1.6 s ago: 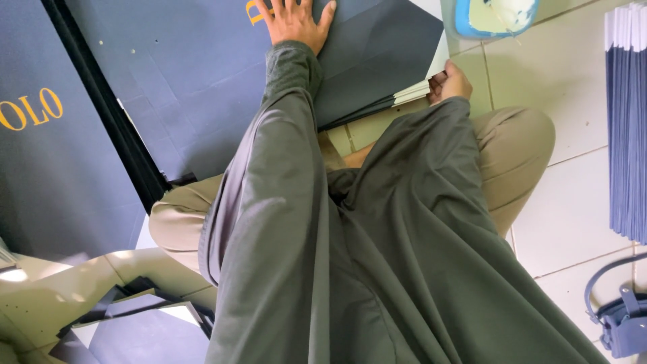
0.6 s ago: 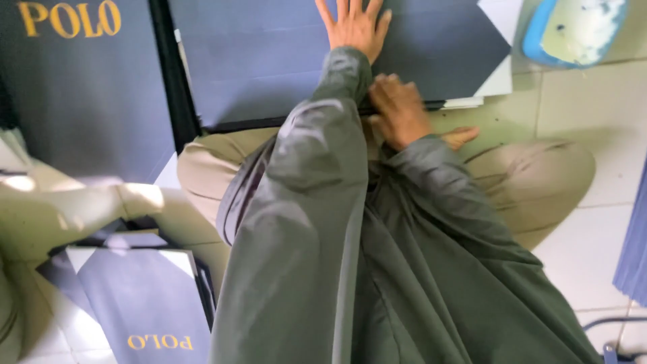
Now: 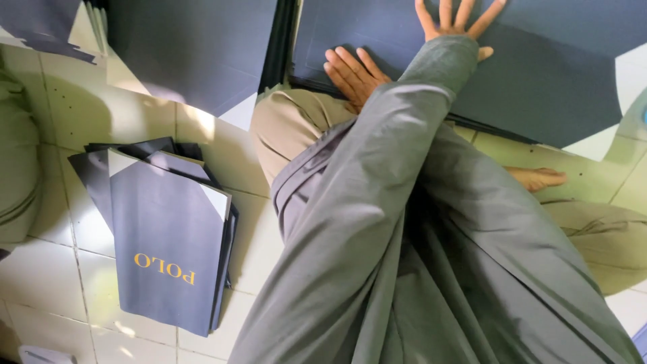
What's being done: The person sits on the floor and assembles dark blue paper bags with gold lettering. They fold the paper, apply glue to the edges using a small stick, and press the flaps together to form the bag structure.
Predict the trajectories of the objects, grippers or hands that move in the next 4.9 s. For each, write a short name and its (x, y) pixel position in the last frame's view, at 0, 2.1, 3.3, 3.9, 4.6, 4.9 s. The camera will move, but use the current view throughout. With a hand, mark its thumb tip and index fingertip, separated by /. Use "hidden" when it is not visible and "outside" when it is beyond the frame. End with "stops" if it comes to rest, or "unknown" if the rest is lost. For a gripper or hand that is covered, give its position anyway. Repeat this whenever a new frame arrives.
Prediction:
dark blue POLO paper bag: (470, 30) outside outside (523, 111) (497, 211) (506, 154)
left hand: (494, 45)/outside outside outside (118, 74)/(148, 60) outside (245, 218)/(78, 187)

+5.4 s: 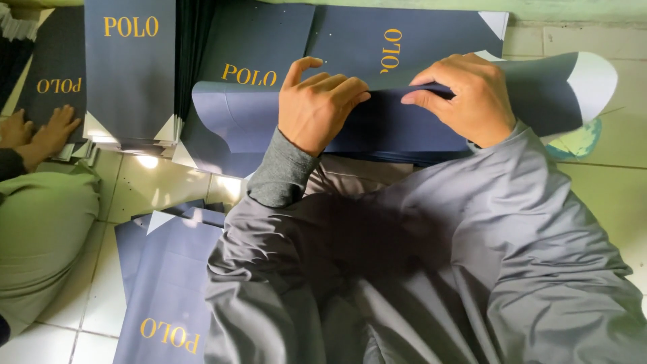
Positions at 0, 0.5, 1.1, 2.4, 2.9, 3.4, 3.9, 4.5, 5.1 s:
dark blue POLO paper bag: (394, 113) (398, 112) (402, 112) (433, 64) (418, 70) (409, 111) (411, 124) (409, 121) (397, 126)
left hand: (369, 84)/(352, 95) (390, 86)/(377, 94) (390, 78)/(378, 89) (268, 65)/(252, 24) (407, 112)/(406, 76) (410, 132)/(397, 110) (414, 139)/(405, 115) (395, 136)/(397, 115) (410, 139)/(397, 113)
right hand: (399, 96)/(416, 86) (434, 84)/(443, 84) (609, 66)/(619, 62) outside (454, 137)/(455, 146) (401, 179)/(411, 185) (408, 127)/(406, 112) (386, 71)/(390, 54) (490, 60)/(505, 48)

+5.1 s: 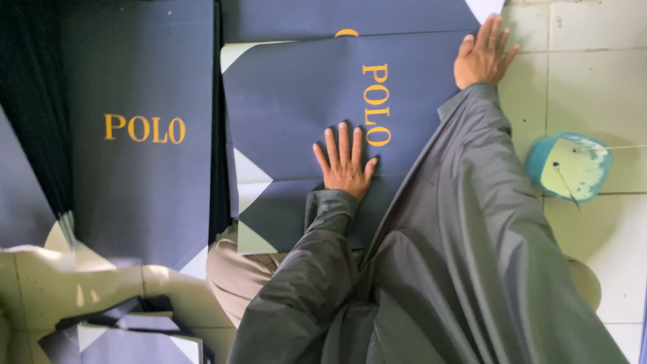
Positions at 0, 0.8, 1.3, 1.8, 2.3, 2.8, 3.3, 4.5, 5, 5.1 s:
dark blue POLO paper bag: (359, 136) (379, 142) (374, 150) (347, 146) (362, 148) (365, 136) (366, 103) (384, 107) (372, 111) (372, 110)
left hand: (376, 159)/(357, 129) (347, 160)/(338, 143) (340, 158)/(332, 138) (360, 166)/(341, 137) (343, 158)/(336, 132) (360, 147)/(355, 127) (303, 131)/(280, 107) (230, 127)/(227, 115) (226, 116)/(217, 100) (223, 121)/(214, 106)
right hand: (472, 37)/(491, 16) (248, 72)/(241, 50) (260, 72)/(256, 47) (451, 53)/(461, 28) (277, 75)/(288, 44) (359, 92)/(355, 70) (479, 129)/(502, 115) (528, 100)/(527, 103) (417, 121)/(425, 94) (377, 122)/(377, 96)

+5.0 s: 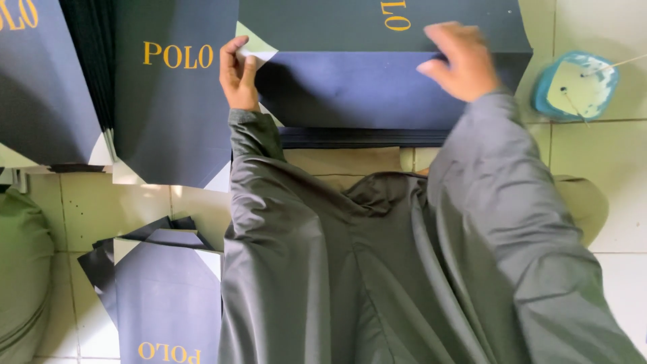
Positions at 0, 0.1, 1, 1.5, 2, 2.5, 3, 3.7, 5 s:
dark blue POLO paper bag: (384, 51) (384, 50) (377, 37) (382, 46) (377, 49) (373, 55) (372, 64) (364, 73) (360, 72)
left hand: (251, 57)/(244, 40) (248, 60)/(241, 46) (353, 122)/(358, 100) (359, 122)/(354, 102) (351, 127)/(347, 109) (320, 112)/(332, 83) (319, 116)/(334, 91) (341, 127)/(370, 110) (351, 125)/(368, 112)
right hand: (427, 64)/(434, 35) (389, 67)/(388, 39) (380, 83)/(361, 79) (380, 91)/(357, 85) (378, 101)/(354, 88) (365, 105)/(351, 95) (387, 111)/(374, 102) (418, 116)/(409, 103) (431, 91)/(439, 67)

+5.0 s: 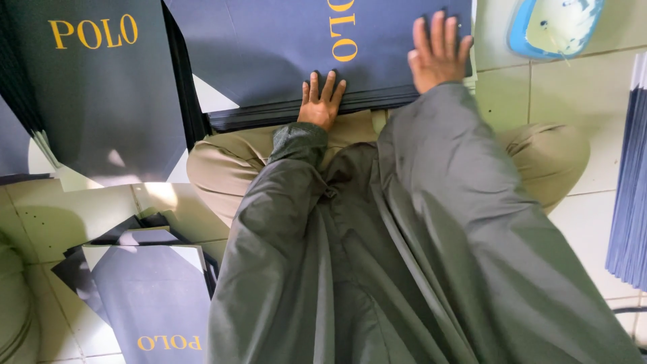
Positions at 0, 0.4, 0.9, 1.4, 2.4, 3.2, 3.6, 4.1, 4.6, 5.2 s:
dark blue POLO paper bag: (329, 35) (328, 31) (331, 29) (336, 27) (330, 18) (314, 16) (322, 25) (331, 24) (329, 25) (327, 33)
left hand: (326, 98)/(344, 81) (328, 92)/(346, 73) (341, 72)/(335, 46) (275, 67)/(242, 47) (209, 84)/(196, 65) (205, 94)/(196, 69) (205, 94)/(197, 70) (208, 103)/(199, 72) (306, 80)/(287, 43) (308, 92)/(287, 55)
right hand: (412, 52)/(418, 22) (413, 53)/(432, 18) (357, 70)/(354, 41) (357, 73)/(353, 41) (267, 78)/(235, 80) (213, 80)/(183, 60) (247, 82)/(228, 64) (365, 70)/(351, 73) (366, 74)/(349, 79) (346, 71)/(337, 42)

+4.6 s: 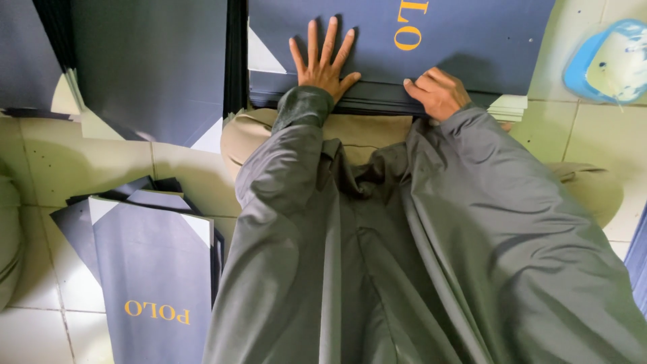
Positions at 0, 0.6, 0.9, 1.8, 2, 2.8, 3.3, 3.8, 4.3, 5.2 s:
dark blue POLO paper bag: (399, 22) (393, 30) (397, 28) (398, 16) (386, 17) (391, 23) (392, 27) (393, 31) (396, 42) (394, 41)
left hand: (360, 73)/(352, 31) (358, 85)/(348, 44) (361, 85)/(351, 41) (378, 60)/(347, 28) (372, 63)/(341, 30) (369, 35)/(349, 8) outside outside stops
right hand: (424, 80)/(406, 81) (403, 72)/(401, 41) (476, 72)/(482, 43) outside outside outside outside outside outside outside

